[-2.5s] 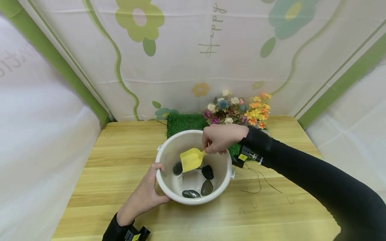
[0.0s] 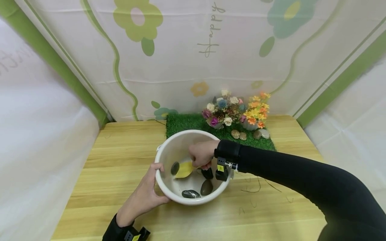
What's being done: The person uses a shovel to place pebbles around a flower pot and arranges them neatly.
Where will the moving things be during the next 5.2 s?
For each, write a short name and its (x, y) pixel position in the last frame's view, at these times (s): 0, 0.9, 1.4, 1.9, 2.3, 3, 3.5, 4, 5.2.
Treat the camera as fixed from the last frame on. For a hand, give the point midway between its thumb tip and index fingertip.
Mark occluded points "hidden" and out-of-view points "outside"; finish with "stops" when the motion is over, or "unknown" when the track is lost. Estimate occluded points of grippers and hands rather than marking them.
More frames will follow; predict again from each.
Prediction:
small yellow plastic shovel: (188, 168) (186, 170) (186, 170) (187, 170) (187, 169) (187, 167) (186, 165) (194, 154) (246, 127)
round dark gray pebble: (175, 168) (175, 167) (175, 167) (175, 171) (174, 171) (174, 169) (172, 166) (177, 155) (232, 121)
right hand: (198, 168) (198, 175) (197, 174) (196, 172) (195, 171) (198, 169) (199, 166) (207, 155) (263, 132)

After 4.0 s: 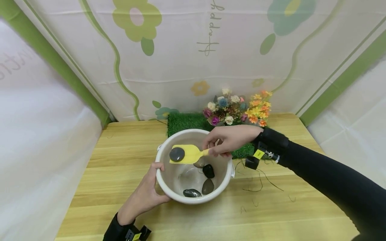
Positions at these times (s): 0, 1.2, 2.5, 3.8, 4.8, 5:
small yellow plastic shovel: (194, 154) (247, 126) (256, 139) (240, 138) (256, 140) (255, 142)
round dark gray pebble: (177, 155) (232, 120) (245, 133) (226, 133) stops
right hand: (207, 154) (264, 131) (268, 145) (250, 142) (270, 145) (272, 145)

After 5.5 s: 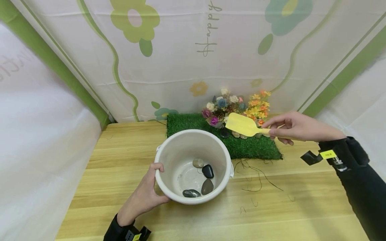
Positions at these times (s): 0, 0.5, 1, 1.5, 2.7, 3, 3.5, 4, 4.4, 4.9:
small yellow plastic shovel: (248, 127) (228, 131) (210, 139) (197, 157) (196, 173) (196, 175) (197, 179) (197, 181) (194, 180) (192, 180)
right hand: (270, 132) (247, 133) (224, 138) (209, 152) (201, 159) (203, 162) (201, 172) (203, 171) (200, 173) (196, 173)

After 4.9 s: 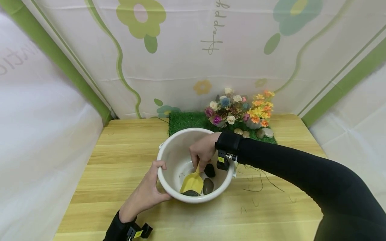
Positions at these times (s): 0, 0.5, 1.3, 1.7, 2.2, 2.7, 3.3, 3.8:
small yellow plastic shovel: (194, 179) (194, 177) (196, 172) (196, 170) (196, 169) (196, 168) (200, 162) (215, 149)
oblong dark green streaked pebble: (191, 193) (189, 192) (187, 189) (185, 187) (184, 186) (182, 183) (184, 175) (197, 158)
right hand: (199, 173) (199, 170) (203, 163) (206, 161) (206, 160) (208, 158) (214, 153) (231, 142)

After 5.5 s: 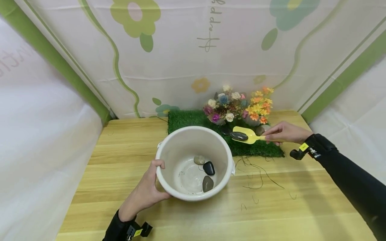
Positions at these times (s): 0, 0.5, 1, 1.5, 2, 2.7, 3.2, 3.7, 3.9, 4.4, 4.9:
small yellow plastic shovel: (251, 137) (240, 136) (232, 133) (229, 133) (228, 132) (233, 132) (240, 133) (249, 134) (247, 129) (234, 129) (214, 137)
oblong dark green streaked pebble: (239, 136) (229, 135) (222, 132) (220, 131) (218, 131) (216, 130) (216, 130) (216, 130) (216, 130) hidden hidden
right hand: (268, 138) (255, 139) (244, 138) (239, 136) (238, 136) (246, 137) (253, 138) (270, 138) (270, 134) (256, 132) (231, 136)

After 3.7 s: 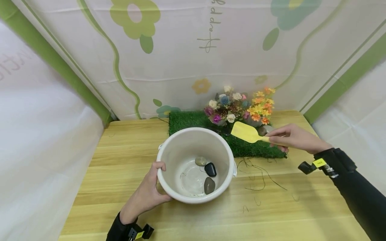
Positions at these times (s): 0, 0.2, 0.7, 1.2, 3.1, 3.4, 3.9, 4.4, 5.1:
small yellow plastic shovel: (251, 135) (249, 130) (235, 131) (215, 139) (196, 160) (202, 165) (205, 166) (203, 178) (200, 178)
smooth gray-brown pebble: (209, 185) (209, 185) (209, 185) (209, 185) (209, 185) (209, 185) (209, 185) (203, 190) (198, 191)
right hand: (272, 139) (272, 135) (258, 133) (233, 137) (203, 152) (204, 151) (207, 154) (206, 168) (204, 169)

